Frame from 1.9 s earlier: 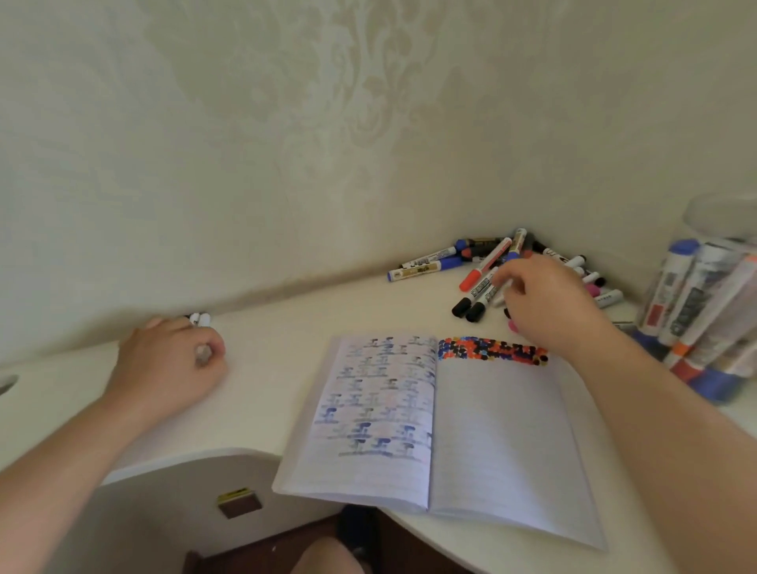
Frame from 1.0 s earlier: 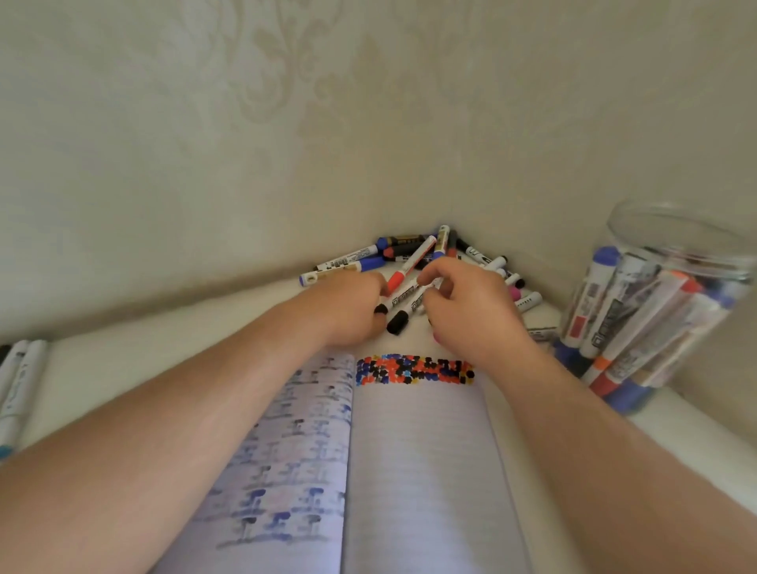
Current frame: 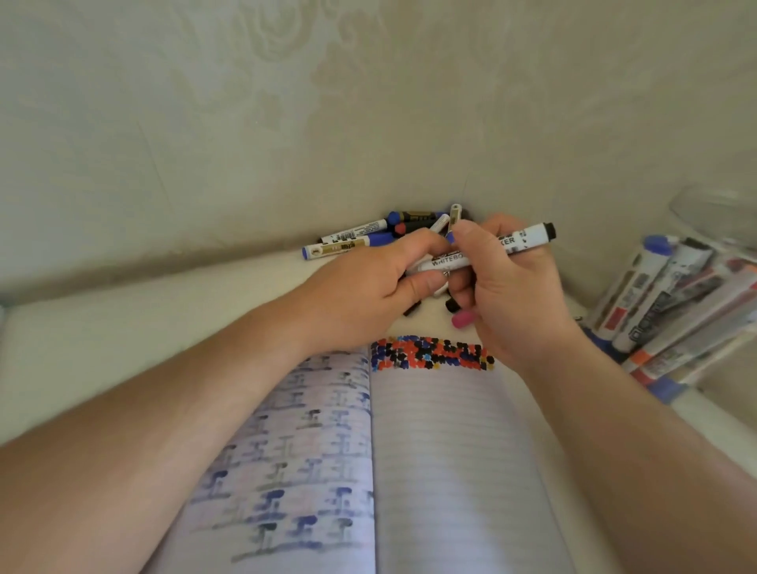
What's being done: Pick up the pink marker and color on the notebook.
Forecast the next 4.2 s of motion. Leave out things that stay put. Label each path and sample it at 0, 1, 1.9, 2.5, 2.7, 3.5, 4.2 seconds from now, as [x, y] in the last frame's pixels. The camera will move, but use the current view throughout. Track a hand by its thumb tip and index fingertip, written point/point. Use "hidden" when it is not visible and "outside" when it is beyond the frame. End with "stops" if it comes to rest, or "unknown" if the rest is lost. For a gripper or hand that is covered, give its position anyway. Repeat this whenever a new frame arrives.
white marker with black cap: [479, 251] [521, 338] [520, 335] [523, 333] [568, 283] [491, 273] [465, 269]
left hand: [442, 276]/[453, 255] [429, 403]/[444, 361] [432, 405]/[445, 362] [421, 365]/[450, 337] [398, 300]/[409, 283] [400, 276]/[426, 264] [396, 251]/[411, 262]
right hand: [457, 224]/[468, 258] [465, 347]/[488, 356] [467, 346]/[489, 355] [470, 343]/[492, 352] [487, 281]/[516, 279] [479, 266]/[478, 272] [456, 264]/[451, 266]

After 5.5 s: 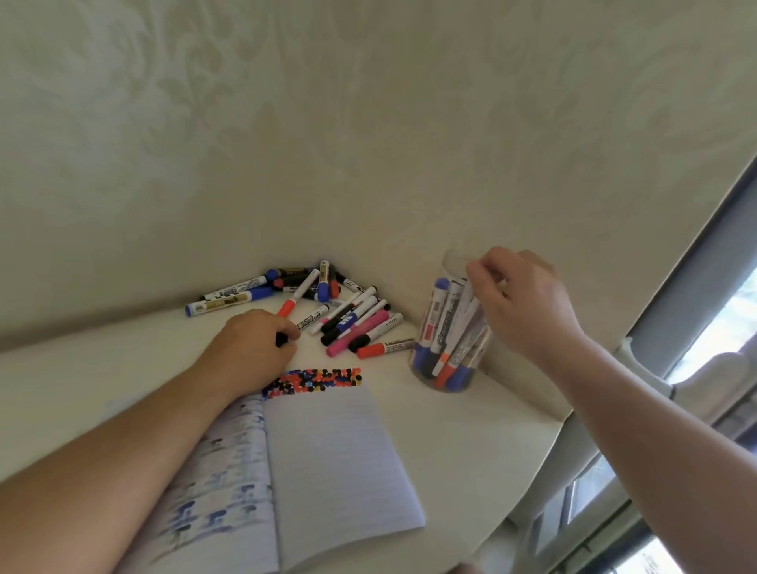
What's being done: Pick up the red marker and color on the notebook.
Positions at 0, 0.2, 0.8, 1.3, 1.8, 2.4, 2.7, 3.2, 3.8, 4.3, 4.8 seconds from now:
white marker with black cap: [471, 310] [458, 325] stops
white marker with black cap: [305, 322] [298, 328] [334, 299] [340, 314] [376, 314] [371, 349] [371, 352] [373, 350] [375, 344] [369, 331] [348, 322]
left hand: [295, 339]/[302, 329] [279, 333]/[289, 318] [311, 316]/[332, 285] [321, 334]/[343, 313] [315, 388]/[323, 366] [317, 408]/[325, 375] [317, 409]/[324, 377] [318, 408]/[325, 378] [298, 365]/[312, 334] [301, 346]/[310, 332] [292, 313]/[315, 304]
right hand: [476, 264]/[487, 290] [463, 261]/[481, 301] [312, 275]/[297, 283] [321, 307]/[297, 286] [329, 332]/[346, 327] [341, 365]/[355, 365] [341, 370]/[355, 370] [342, 366]/[356, 367] [338, 359]/[356, 362] [354, 323]/[349, 325] [379, 301]/[336, 315]

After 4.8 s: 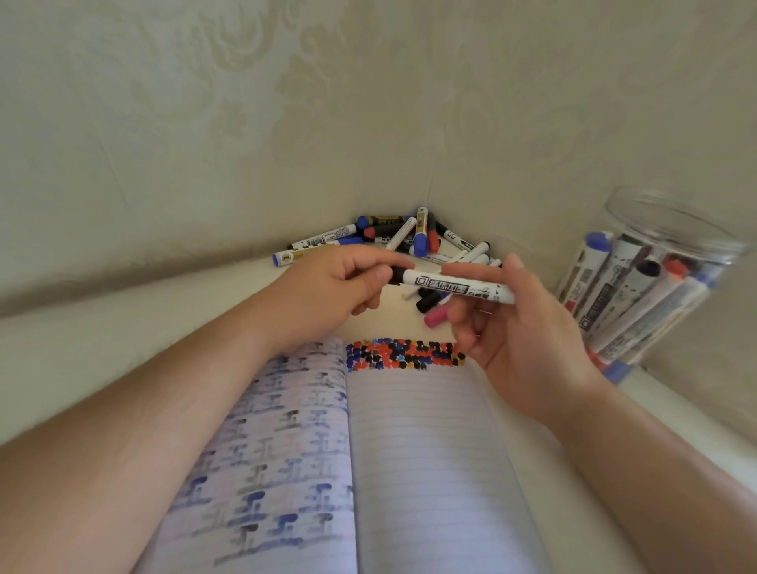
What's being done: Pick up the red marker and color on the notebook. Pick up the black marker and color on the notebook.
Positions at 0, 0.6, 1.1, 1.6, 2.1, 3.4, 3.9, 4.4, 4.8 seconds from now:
white marker with black cap: [455, 286] [440, 293] [495, 266] outside [635, 284] [584, 299] stops
pink marker: [444, 312] [444, 312] [444, 312] [444, 312] [444, 312] [454, 260] [433, 257] [456, 239] [471, 275]
left hand: [385, 270]/[413, 261] [387, 278]/[385, 274] [417, 274]/[430, 263] [444, 344]/[458, 318] [443, 340]/[454, 314] [404, 253]/[403, 230] [420, 295]/[412, 291] [413, 266]/[421, 278] [436, 296]/[439, 271]
right hand: [500, 261]/[440, 276] [475, 274]/[435, 289] [516, 260]/[530, 267] outside [662, 180]/[672, 197] [429, 265]/[414, 258] [422, 287]/[394, 238] [434, 239]/[415, 215] [424, 255]/[405, 233]

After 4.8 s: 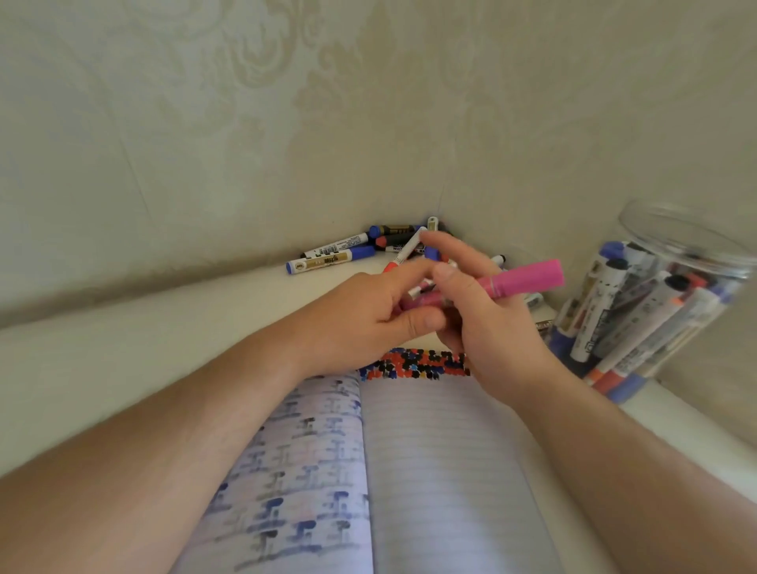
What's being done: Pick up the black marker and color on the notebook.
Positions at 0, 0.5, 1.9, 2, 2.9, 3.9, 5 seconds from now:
pink marker: [485, 286] [542, 334] [511, 334] [514, 334] [517, 312] [458, 306] [110, 272]
left hand: [450, 307]/[452, 281] [427, 400]/[436, 364] [427, 405]/[437, 364] [428, 406]/[437, 364] [408, 316]/[419, 302] [400, 301]/[421, 297] [127, 279]/[115, 261]
right hand: [437, 266]/[419, 244] [467, 357]/[477, 357] [453, 356]/[483, 363] [452, 352]/[481, 362] [503, 309]/[473, 303] [477, 310]/[465, 300] [448, 353]/[441, 347]

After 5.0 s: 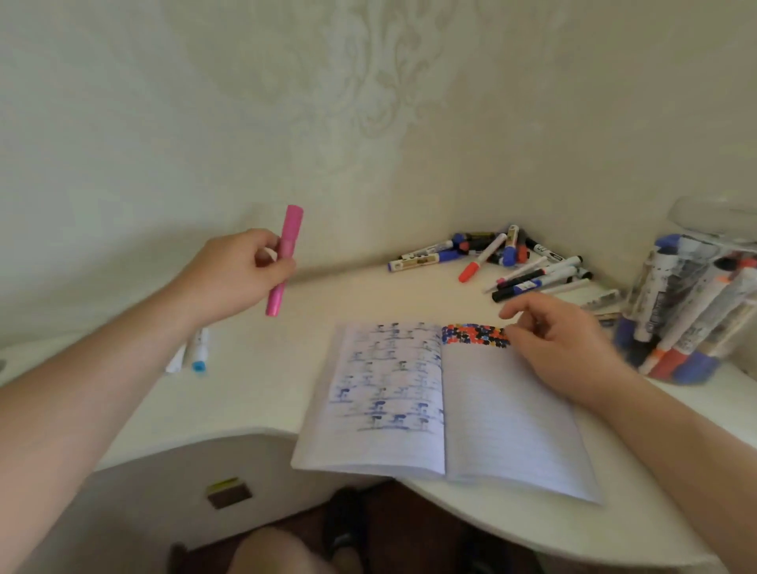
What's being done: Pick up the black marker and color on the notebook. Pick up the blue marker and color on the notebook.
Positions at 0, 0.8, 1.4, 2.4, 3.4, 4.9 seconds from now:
pink marker: [284, 260] [195, 335] [249, 335] stops
white marker with red cap: [601, 320] [566, 319] [544, 319] [451, 260] [508, 276] [562, 318]
left hand: [294, 264]/[287, 254] [210, 334]/[210, 321] [395, 302]/[406, 294] [448, 234]/[447, 245] [487, 290]/[485, 285] [488, 365]/[499, 340]
right hand: [511, 329]/[503, 320] [558, 323]/[538, 291] [530, 323]/[505, 305] [465, 295]/[462, 275] [487, 264]/[506, 281] [523, 333]/[542, 337]

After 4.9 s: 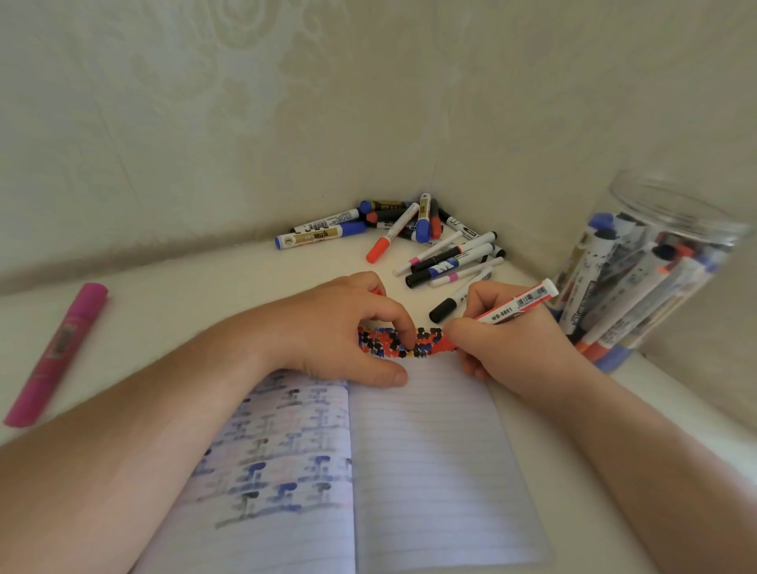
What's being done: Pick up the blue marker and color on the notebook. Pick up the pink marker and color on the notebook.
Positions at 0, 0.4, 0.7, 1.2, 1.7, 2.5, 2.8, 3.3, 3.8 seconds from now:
white marker with red cap: [497, 315] [497, 314] [501, 312] [522, 292] [487, 287] [443, 292] [455, 285] outside [756, 159]
left hand: [411, 377]/[423, 342] [411, 375]/[423, 342] [412, 379]/[424, 343] [386, 304]/[389, 261] [395, 309]/[394, 282] [392, 266]/[397, 299] [403, 254]/[411, 281] [451, 327]/[461, 308] [429, 305]/[438, 297]
right hand: [449, 330]/[472, 336] [450, 326]/[471, 334] [451, 325]/[472, 333] [465, 282]/[488, 286] [498, 280]/[453, 277] [447, 290]/[450, 288] [457, 287]/[462, 279] outside outside

